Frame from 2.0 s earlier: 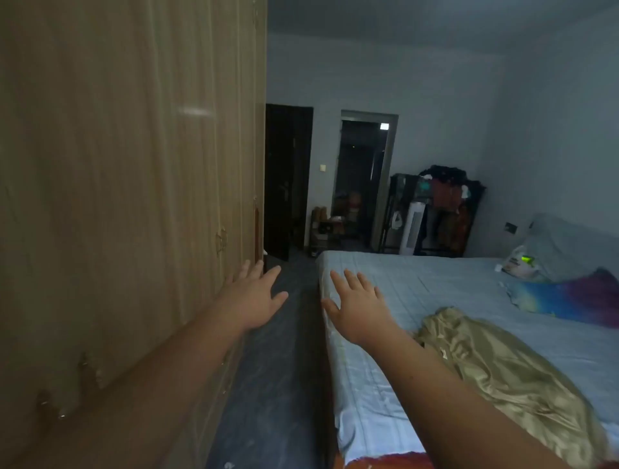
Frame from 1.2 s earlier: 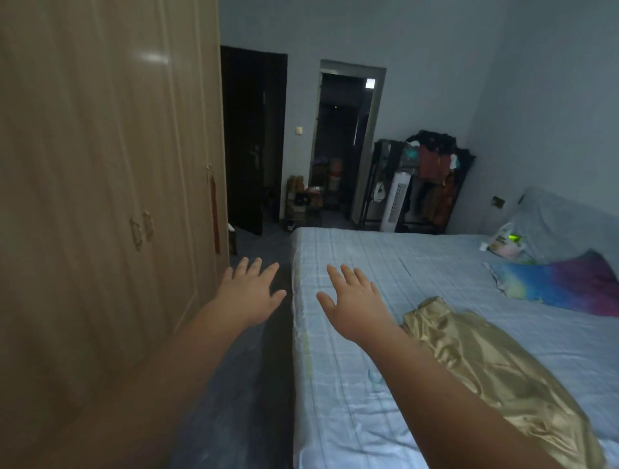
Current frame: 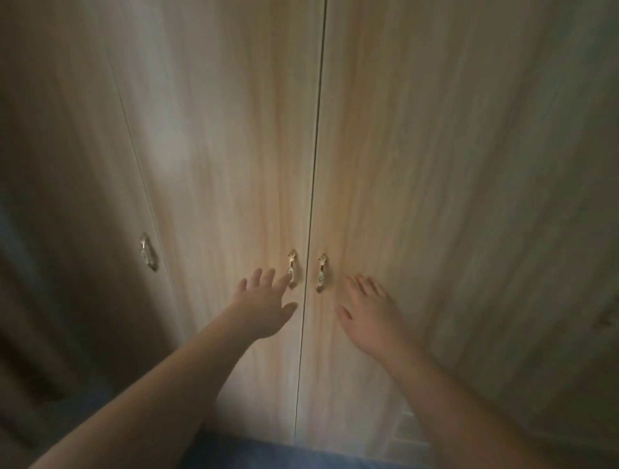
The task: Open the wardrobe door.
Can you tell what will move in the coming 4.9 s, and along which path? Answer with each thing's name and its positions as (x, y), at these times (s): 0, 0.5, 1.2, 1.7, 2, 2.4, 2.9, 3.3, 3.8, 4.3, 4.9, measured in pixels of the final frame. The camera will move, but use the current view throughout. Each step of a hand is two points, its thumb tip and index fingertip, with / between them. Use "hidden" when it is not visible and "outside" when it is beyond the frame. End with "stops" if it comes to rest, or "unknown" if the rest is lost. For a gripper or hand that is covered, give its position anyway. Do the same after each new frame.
right wooden wardrobe door: (401, 213) (364, 207) (419, 288) (556, 299) hidden hidden hidden hidden hidden hidden hidden
left wooden wardrobe door: (227, 203) (227, 203) (227, 203) (227, 203) (227, 203) (227, 203) (229, 209) (198, 241) (31, 254) (26, 242) (26, 242)
left hand: (296, 300)/(287, 270) (276, 291)/(273, 270) (358, 414)/(361, 394) (485, 467)/(492, 422) (426, 426)/(431, 380) (299, 328)/(299, 300) (298, 266)/(291, 262) (243, 343)/(225, 326) (2, 461)/(2, 400) (130, 446)/(140, 386) (311, 376)/(314, 339)
right hand: (339, 303)/(346, 274) (307, 278)/(319, 275) (374, 410)/(381, 387) outside outside/(512, 435) (340, 344)/(349, 305) (310, 293)/(318, 266) (271, 368)/(278, 320) (119, 450)/(131, 383) (166, 432)/(193, 374) (326, 390)/(350, 353)

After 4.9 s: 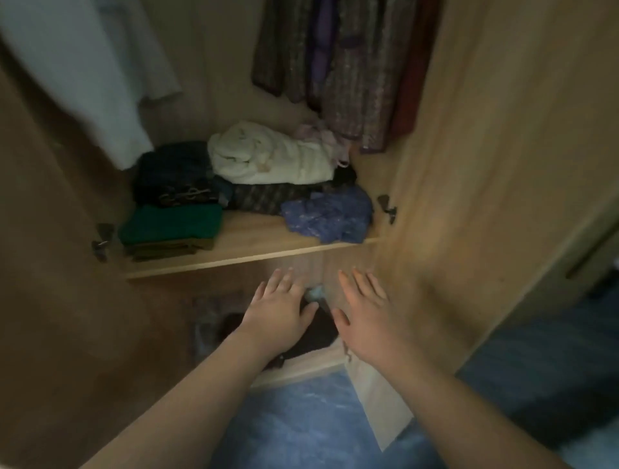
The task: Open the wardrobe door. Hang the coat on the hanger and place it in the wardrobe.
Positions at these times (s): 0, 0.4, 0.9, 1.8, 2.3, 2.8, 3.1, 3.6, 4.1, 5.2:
left hand: (315, 300)/(305, 271) (516, 441)/(511, 383) outside outside outside outside outside outside outside unknown
right hand: (335, 304)/(342, 271) outside/(601, 440) unknown

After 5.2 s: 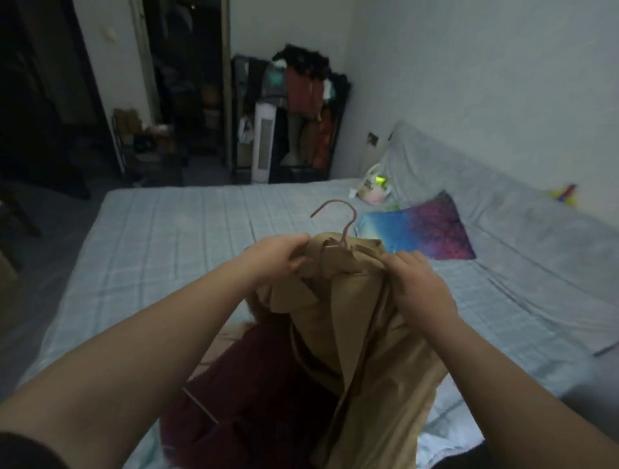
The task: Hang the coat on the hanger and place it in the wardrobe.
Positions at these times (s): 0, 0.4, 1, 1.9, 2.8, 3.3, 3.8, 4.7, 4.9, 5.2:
khaki satin coat: (368, 338) (344, 256) (323, 126) hidden hidden hidden hidden hidden hidden hidden
pink wire hanger: (341, 237) (391, 115) outside hidden hidden hidden hidden hidden hidden hidden
left hand: (309, 261)/(310, 255) (340, 135)/(339, 133) outside unknown
right hand: (395, 279)/(378, 260) (442, 179)/(439, 168) outside unknown

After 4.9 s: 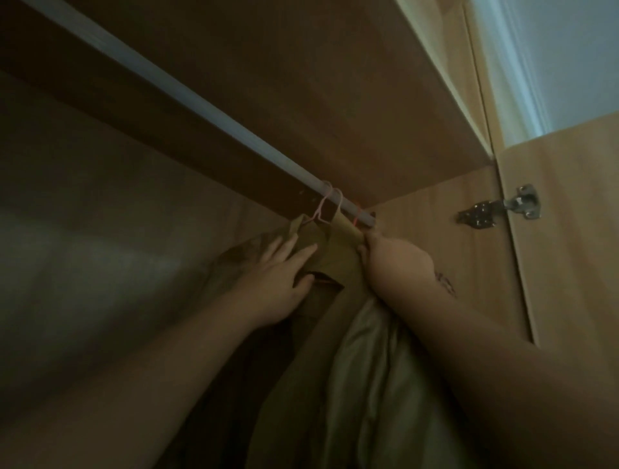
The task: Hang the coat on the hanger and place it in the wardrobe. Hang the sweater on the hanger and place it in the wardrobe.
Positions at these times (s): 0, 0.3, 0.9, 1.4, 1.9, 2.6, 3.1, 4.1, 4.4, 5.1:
khaki satin coat: (334, 367) (368, 419) stops
pink wire hanger: (318, 213) (341, 211) hidden hidden hidden hidden hidden hidden hidden hidden
left hand: (315, 272)/(317, 239) (408, 376)/(399, 310) unknown
right hand: (362, 242)/(366, 242) (449, 367)/(442, 318) unknown

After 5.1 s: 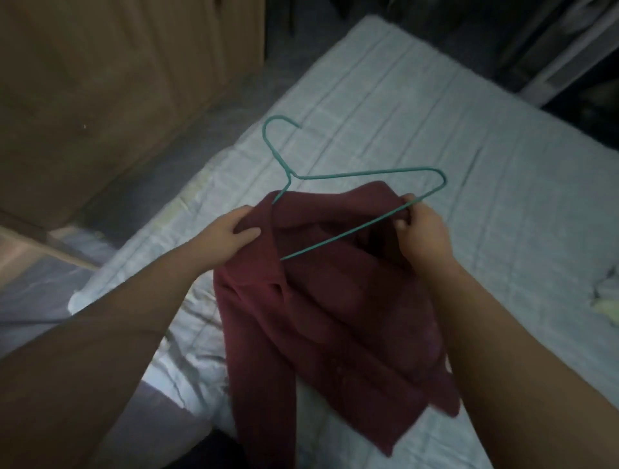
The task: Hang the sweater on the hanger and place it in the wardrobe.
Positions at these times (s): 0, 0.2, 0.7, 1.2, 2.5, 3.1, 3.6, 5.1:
maroon collared sweater: (334, 305) (345, 272) (557, 125) (583, 130) outside (595, 175) hidden hidden
teal wire hanger: (314, 193) (376, 126) hidden hidden hidden hidden hidden hidden
left hand: (259, 231)/(265, 221) (300, 156)/(310, 136) unknown
right hand: (398, 220)/(396, 209) (494, 189)/(493, 173) unknown

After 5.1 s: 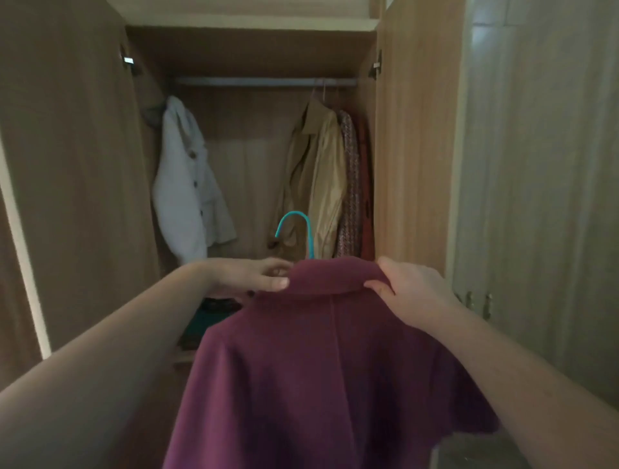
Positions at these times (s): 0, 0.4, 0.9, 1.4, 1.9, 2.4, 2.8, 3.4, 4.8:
maroon collared sweater: (324, 367) (331, 335) (296, 287) (268, 219) (280, 181) (306, 147) (308, 147) (305, 164) hidden
teal wire hanger: (309, 237) (324, 228) (302, 199) (262, 155) (265, 127) (291, 92) (293, 92) (286, 99) hidden
left hand: (298, 285)/(301, 272) (298, 263)/(298, 259) (270, 233)/(263, 231) (243, 177)/(239, 177) (266, 153)/(267, 135) (297, 116)/(297, 98) (298, 115)/(298, 99) (299, 132)/(299, 116) outside
right hand: (365, 278)/(384, 277) (350, 256)/(363, 255) (312, 225)/(323, 225) (284, 179)/(293, 177) (290, 142)/(297, 141) (311, 104)/(318, 99) (310, 104)/(314, 96) (311, 136)/(315, 121) unknown

